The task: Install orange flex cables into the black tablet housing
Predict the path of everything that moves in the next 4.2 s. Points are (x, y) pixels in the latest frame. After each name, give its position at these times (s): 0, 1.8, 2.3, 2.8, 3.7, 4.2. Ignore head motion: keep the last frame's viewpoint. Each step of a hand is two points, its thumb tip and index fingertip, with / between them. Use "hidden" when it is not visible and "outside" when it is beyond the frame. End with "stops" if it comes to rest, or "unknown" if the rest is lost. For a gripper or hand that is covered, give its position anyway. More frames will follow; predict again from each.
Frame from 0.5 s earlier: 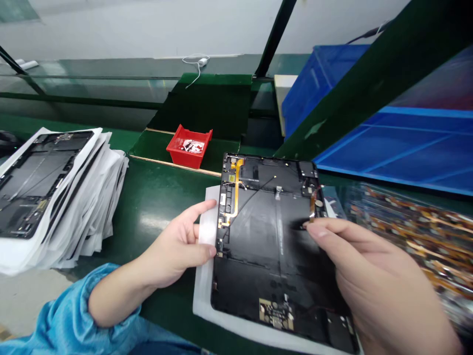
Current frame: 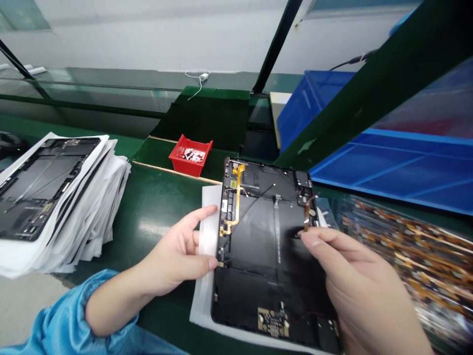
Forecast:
black tablet housing: (272, 254) (295, 255) (284, 245) (274, 249) (269, 248) (268, 250)
orange flex cable: (307, 214) hidden (338, 218) (317, 216) (306, 213) (300, 213)
left hand: (222, 263)/(214, 208) (223, 254)/(226, 219) (221, 253)/(213, 208) (219, 255)/(212, 207) (218, 256)/(197, 197) (221, 260)/(229, 227)

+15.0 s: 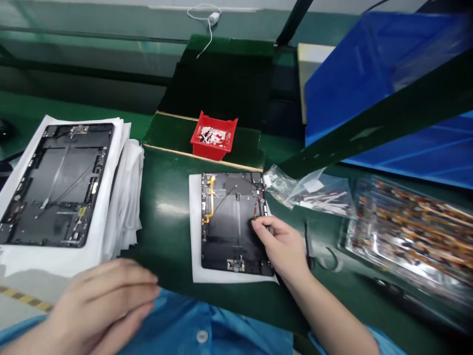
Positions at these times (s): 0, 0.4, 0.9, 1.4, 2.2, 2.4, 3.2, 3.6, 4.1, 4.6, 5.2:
black tablet housing: (234, 223) (244, 226) (257, 231) (262, 238) (236, 232) (241, 245) (267, 263) (274, 267) (289, 286) (287, 288) (284, 288)
orange flex cable: (256, 207) (266, 204) (285, 210) (286, 212) (306, 213) (248, 256) (227, 331) (218, 349) hidden hidden outside
white foam sheet: (197, 235) (197, 235) (203, 237) (206, 248) (203, 219) (211, 220) (255, 224) (269, 228) (281, 238) stops
right hand: (254, 222)/(252, 225) (263, 223)/(259, 223) (278, 232)/(275, 230) (281, 235)/(275, 235) (292, 234)/(291, 234) (269, 268)/(271, 275) (262, 295)/(259, 292) (266, 310)/(257, 300) (270, 321)/(258, 304) (271, 317)/(265, 306) (267, 309)/(264, 303)

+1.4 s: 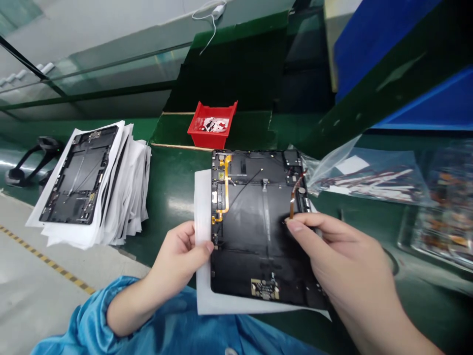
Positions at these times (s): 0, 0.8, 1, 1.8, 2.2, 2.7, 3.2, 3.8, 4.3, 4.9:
black tablet housing: (262, 225) (235, 219) (237, 232) (260, 249) (266, 252) (281, 273) (280, 275) (277, 276) (263, 277) (284, 265)
orange flex cable: (294, 196) (316, 193) (241, 242) (209, 312) (196, 326) hidden hidden (197, 335) (252, 209) (245, 213)
white foam sheet: (204, 237) (202, 207) (209, 208) (248, 206) (258, 207) (269, 215) (268, 216) (263, 216) (227, 219) (240, 210)
left hand: (216, 241)/(209, 243) (206, 235)/(206, 222) (206, 238)/(209, 229) (223, 270)/(233, 262) (227, 278)/(231, 278) (233, 285)/(232, 290) (230, 283)/(230, 288) (229, 278)/(237, 280) (218, 257)/(226, 219) (241, 254)/(245, 246)
right hand: (286, 221)/(285, 224) (298, 219)/(299, 221) (265, 255)/(264, 261) (251, 282)/(247, 277) (252, 296)/(243, 285) (252, 306)/(241, 288) (256, 303)/(249, 291) (254, 296)/(249, 288) (259, 249)/(258, 256) (251, 248)/(248, 251)

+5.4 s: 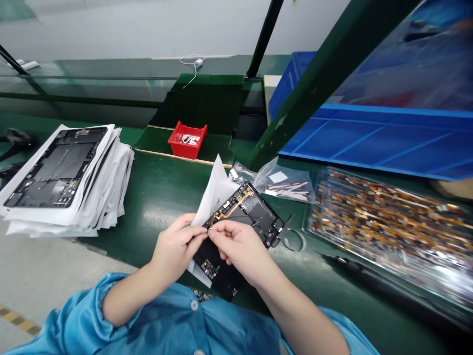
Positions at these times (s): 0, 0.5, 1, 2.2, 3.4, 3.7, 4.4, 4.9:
black tablet housing: (234, 240) (231, 245) (236, 254) (236, 258) (234, 253) (235, 251) (237, 235) (272, 175)
orange flex cable: (209, 225) (236, 242) (246, 247) (223, 240) (258, 198) (290, 172) (322, 175) (306, 159)
white foam sheet: (213, 197) (207, 206) (210, 210) (217, 207) stops
left hand: (202, 233)/(207, 231) (201, 232)/(203, 228) (199, 224)/(198, 226) (207, 224)/(206, 230) (202, 233)/(199, 235) (205, 228)/(200, 234) (215, 220)/(216, 214) (245, 182)/(230, 166)
right hand: (208, 230)/(208, 237) (227, 215)/(226, 224) (242, 205)/(238, 213) (242, 216)/(244, 212) (261, 202)/(254, 202) (266, 201)/(259, 201) (293, 194)/(282, 198) (286, 189)/(269, 196)

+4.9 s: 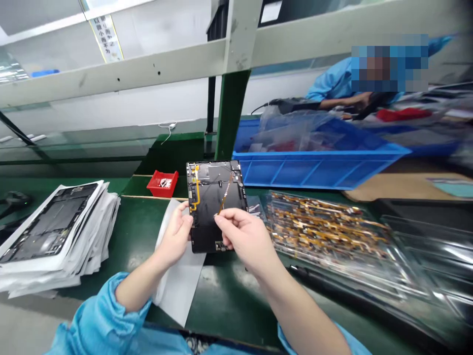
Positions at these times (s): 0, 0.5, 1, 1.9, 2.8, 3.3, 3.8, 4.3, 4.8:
black tablet housing: (217, 207) (218, 214) (218, 214) (221, 221) (228, 217) stops
orange flex cable: (225, 195) (214, 208) (216, 208) (225, 213) (224, 220) stops
left hand: (195, 215)/(192, 204) (194, 225)/(201, 220) (198, 229)/(203, 227) (195, 233)/(205, 219) (201, 241)/(204, 213) stops
right hand: (214, 216)/(215, 223) (204, 224)/(205, 232) (205, 224)/(205, 232) (211, 225)/(211, 235) (208, 237)/(210, 250) stops

